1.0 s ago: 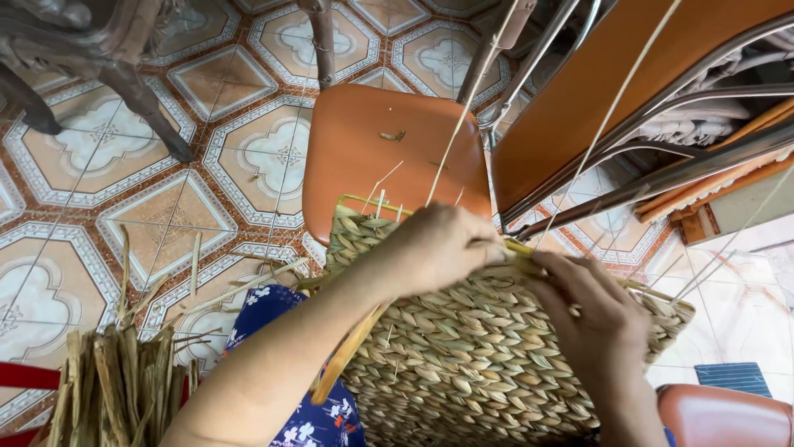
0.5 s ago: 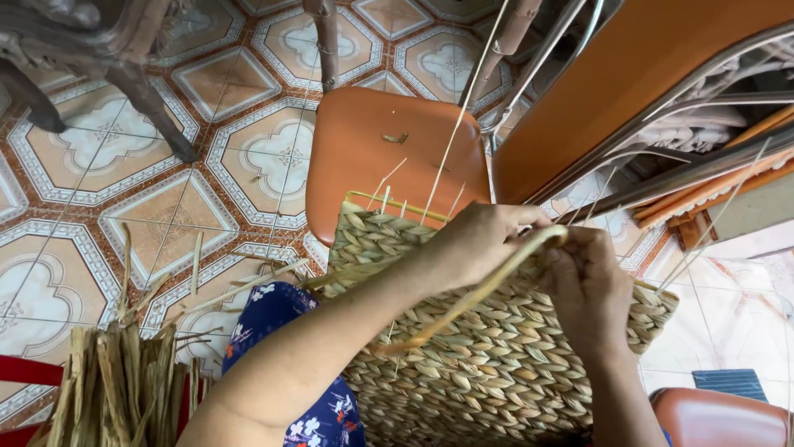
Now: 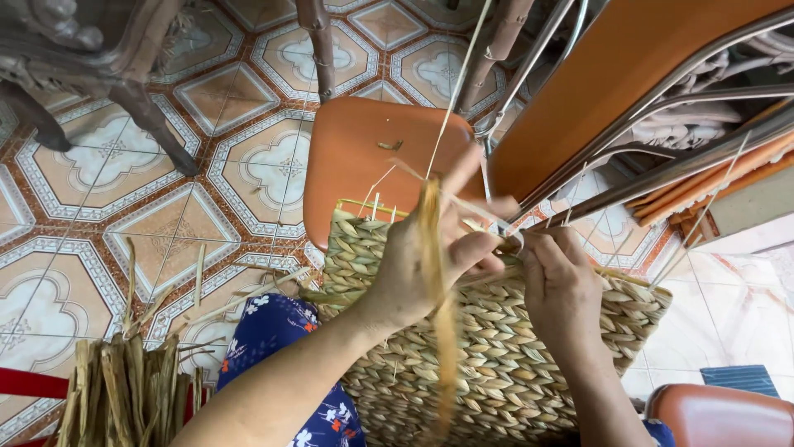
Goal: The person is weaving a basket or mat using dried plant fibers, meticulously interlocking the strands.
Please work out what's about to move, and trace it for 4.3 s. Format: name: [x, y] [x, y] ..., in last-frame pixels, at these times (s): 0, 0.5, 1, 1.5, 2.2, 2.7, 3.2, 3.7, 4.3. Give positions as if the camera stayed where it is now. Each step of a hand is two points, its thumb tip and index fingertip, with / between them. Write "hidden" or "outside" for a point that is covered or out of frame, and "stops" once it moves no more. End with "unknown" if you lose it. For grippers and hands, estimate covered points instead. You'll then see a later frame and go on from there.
woven fiber mat on a wire frame: [484, 348] [479, 338] [485, 340] [507, 319] [476, 328] [454, 334] [457, 323] [469, 327] [470, 336]
metal scissors with dark handles: hidden hidden outside outside [634, 356] [540, 286] [645, 328] [712, 444] hidden
long yellowish dried fiber strand: [433, 255] [392, 211] [377, 197] [405, 185] [376, 189] [357, 184] [315, 175] [315, 175] [361, 194]
long greenish dried fiber strand: [335, 297] [335, 297] [335, 297] [335, 297] [335, 297] [335, 297] [335, 297] [369, 275] [376, 255]
short pale fiber offcut: hidden hidden hidden [528, 243] [510, 243] [500, 240] [432, 165] hidden hidden
left hand: [487, 239]/[472, 159] [406, 197]/[373, 133] [505, 271]/[518, 237] [506, 253]/[513, 234] [500, 248]/[496, 230] [500, 248]/[499, 238] [425, 171]/[420, 149] [521, 278]/[502, 243] [499, 247]/[513, 223]
right hand: [530, 248]/[524, 240] [530, 243]/[538, 238] [546, 251]/[553, 231] outside [639, 399]/[670, 361] [566, 335]/[593, 277] [647, 363]/[675, 332] unknown

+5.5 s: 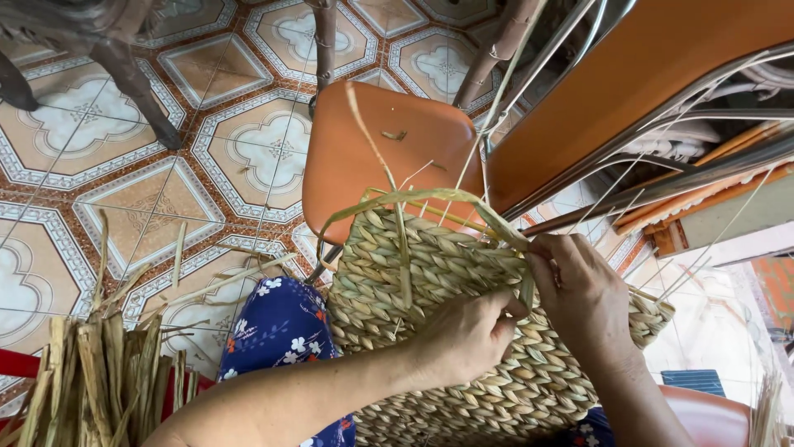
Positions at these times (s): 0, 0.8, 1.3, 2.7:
woven fiber mat on a wire frame: [478, 341] [487, 346] [489, 330] [475, 300]
long yellowish dried fiber strand: [416, 195] [425, 292] [424, 327] [426, 319]
long greenish dried fiber strand: [403, 255] [500, 324] hidden hidden
left hand: [513, 319]/[514, 319] [515, 268]/[518, 269] [519, 287]/[527, 274] [526, 288]/[522, 275]
right hand: [531, 256]/[539, 247] [546, 252]/[541, 244] [528, 244]/[519, 250] [532, 276]/[511, 269]

